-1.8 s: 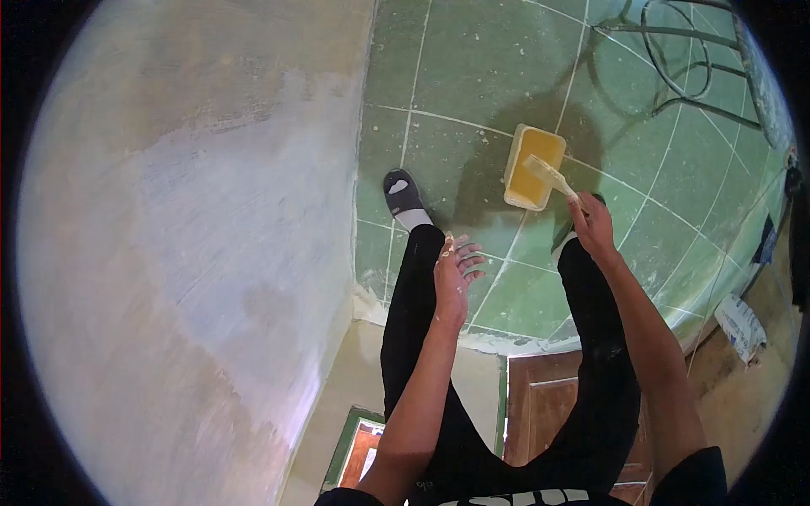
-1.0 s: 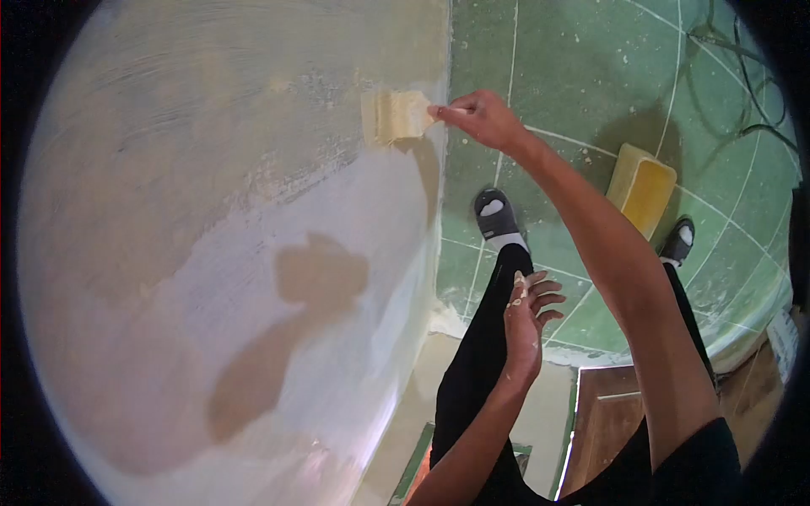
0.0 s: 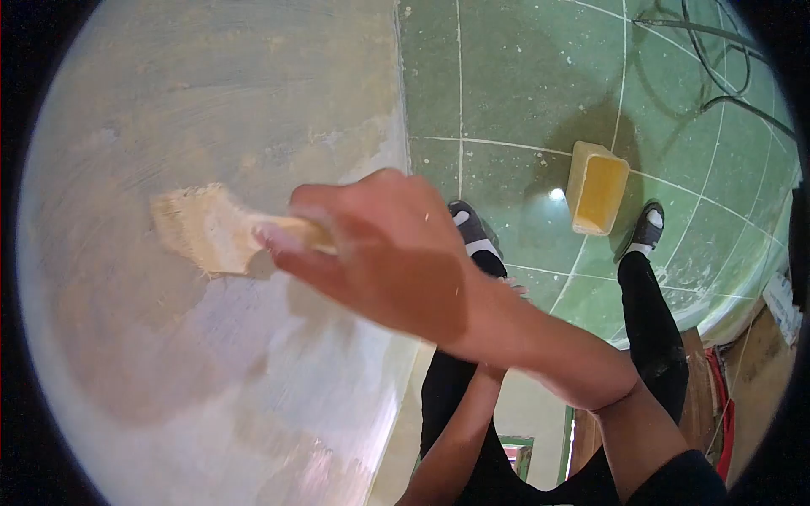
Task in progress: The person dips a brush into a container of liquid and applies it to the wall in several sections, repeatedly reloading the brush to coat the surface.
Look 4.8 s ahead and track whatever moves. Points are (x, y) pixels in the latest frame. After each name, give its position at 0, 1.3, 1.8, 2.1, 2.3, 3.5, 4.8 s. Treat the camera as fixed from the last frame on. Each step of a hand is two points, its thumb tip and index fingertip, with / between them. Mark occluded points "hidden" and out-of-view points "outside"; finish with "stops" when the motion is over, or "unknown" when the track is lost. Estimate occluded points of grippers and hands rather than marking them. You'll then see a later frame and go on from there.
wide cream paintbrush: (230, 231) (374, 148) (356, 177) (364, 169) (414, 145) (427, 128) (609, 190)
left hand: (500, 285)/(512, 279) (495, 283)/(509, 277) (499, 293)/(509, 286) (489, 287)/(502, 283) (476, 282)/(493, 280) (481, 277)/(497, 277) (538, 287)/(544, 280)
right hand: (280, 253)/(322, 242) (396, 148)/(415, 163) (377, 179)/(402, 171) (389, 175)/(408, 173) (428, 149)/(446, 154) (442, 129)/(454, 128) (618, 204)/(619, 206)

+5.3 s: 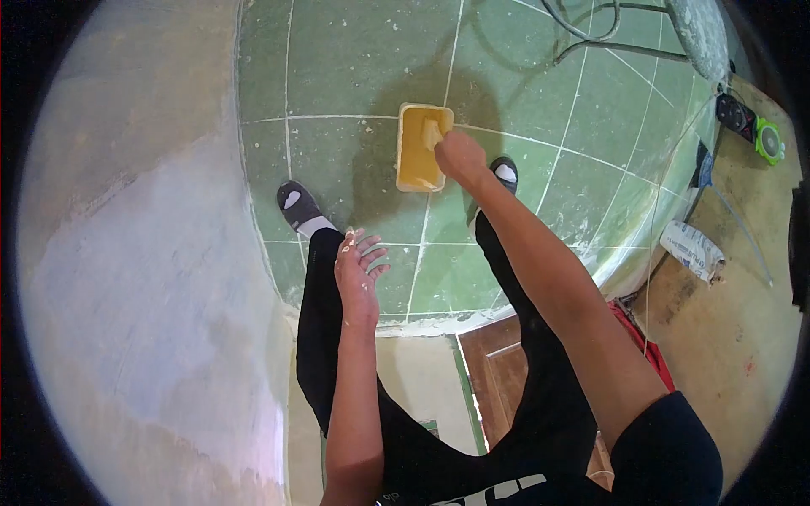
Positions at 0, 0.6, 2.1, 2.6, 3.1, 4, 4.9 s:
wide cream paintbrush: (433, 134) (444, 173) (447, 179) (441, 176) (438, 168) (239, 107) (244, 109)
right hand: (442, 147)/(448, 150) (472, 193)/(476, 181) (473, 195)/(480, 185) (473, 198)/(475, 186) (464, 193)/(472, 180) (249, 109)/(261, 110) (250, 111)/(268, 112)

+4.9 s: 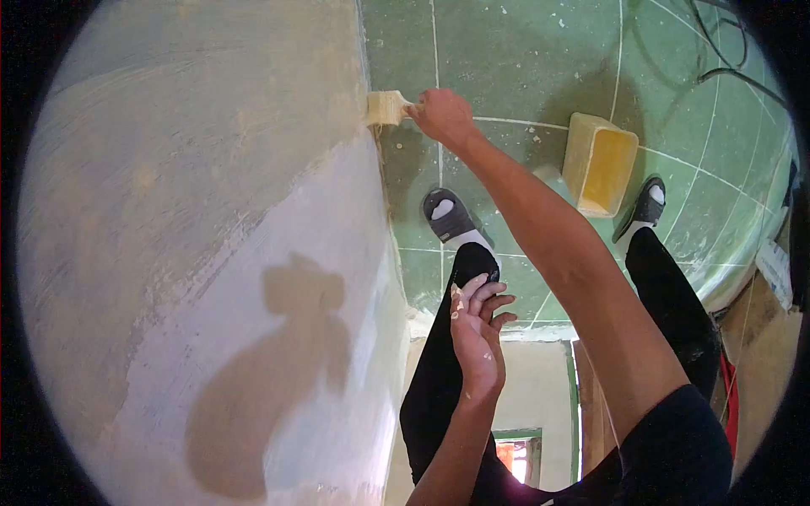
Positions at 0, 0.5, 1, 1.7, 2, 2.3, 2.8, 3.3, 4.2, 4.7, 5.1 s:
wide cream paintbrush: (394, 108) (347, 91) (381, 75) (395, 96) (323, 128) (277, 195) (353, 117) (290, 180) (384, 94) (393, 120) (367, 95)
left hand: (455, 296)/(486, 278) (461, 291)/(491, 275) (463, 290)/(491, 274) (462, 291)/(490, 275) (489, 290)/(512, 281) (487, 291)/(509, 278) (493, 296)/(510, 287) (491, 299)/(497, 286) (480, 286)/(497, 277) (482, 284)/(498, 278) unknown
right hand: (405, 112)/(426, 113) (381, 89)/(404, 86) (388, 74)/(410, 73) (408, 98)/(426, 96) (349, 129)/(378, 112) (338, 194)/(365, 169) (371, 124)/(399, 120) (331, 188)/(357, 181) (394, 94)/(407, 94) (414, 122)/(436, 119) (382, 98)/(397, 97)

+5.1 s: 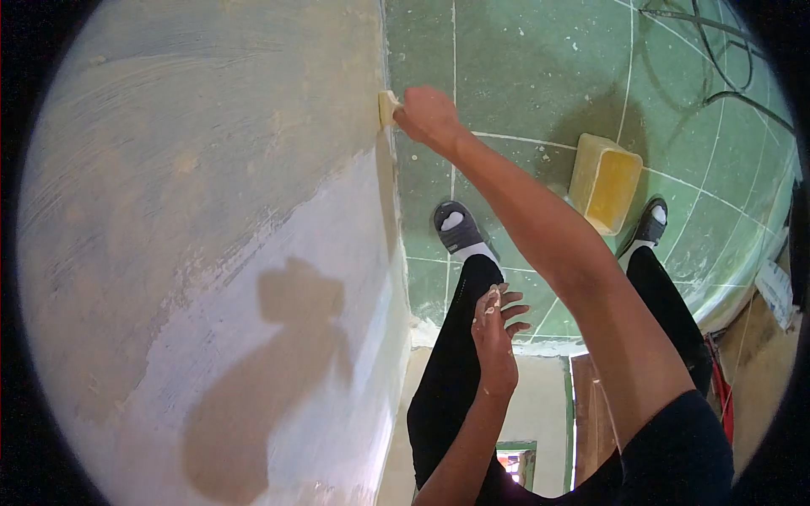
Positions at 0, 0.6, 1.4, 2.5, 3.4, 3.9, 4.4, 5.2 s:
wide cream paintbrush: (390, 108) (381, 75) (400, 36) outside (397, 104) hidden hidden hidden
right hand: (404, 112)/(418, 112) (402, 79)/(415, 74) (408, 35)/(422, 29) outside (411, 112)/(432, 112) unknown

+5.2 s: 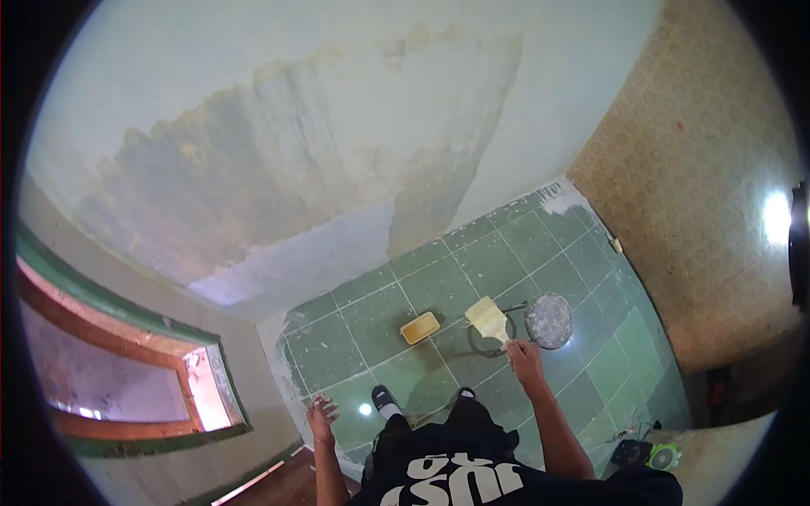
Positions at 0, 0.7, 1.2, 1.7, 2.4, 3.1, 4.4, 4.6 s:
wide cream paintbrush: (491, 321) (539, 324) (518, 325) (485, 333) (481, 277) (431, 319) (423, 322) (420, 324)
left hand: (318, 400)/(320, 395) (399, 469)/(397, 462) (375, 481)/(373, 471) (315, 472)/(317, 463) (350, 371)/(351, 369) (399, 334)/(396, 337) (396, 335)/(395, 336) (390, 337)/(388, 339)
right hand: (510, 343)/(506, 352) (560, 339)/(556, 344) (541, 340)/(537, 347) (511, 357)/(506, 359) (502, 288)/(500, 294) (439, 320)/(444, 324) (431, 323)/(436, 327) (428, 325)/(434, 329)

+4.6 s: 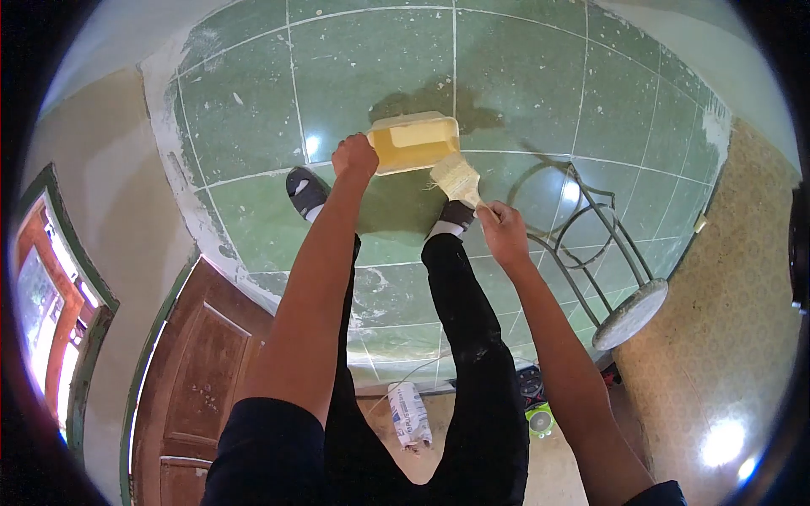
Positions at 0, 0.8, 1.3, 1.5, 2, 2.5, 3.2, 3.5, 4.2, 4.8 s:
wide cream paintbrush: (459, 182) (412, 180) (404, 182) (404, 184) (418, 226) (458, 413) outside outside hidden hidden
yellow rectangular plastic container: (413, 142) (365, 152) (352, 155) stops
left hand: (367, 147)/(361, 146) (319, 159)/(314, 157) (306, 166)/(301, 164) (300, 166)/(297, 166) (277, 276)/(282, 272) (207, 400)/(218, 391) (128, 498)/(138, 501) unknown
right hand: (480, 208)/(486, 219) (433, 204)/(439, 211) (424, 207)/(430, 211) (425, 210)/(430, 213) (449, 263)/(454, 263) (487, 459)/(491, 438) outside outside outside unknown

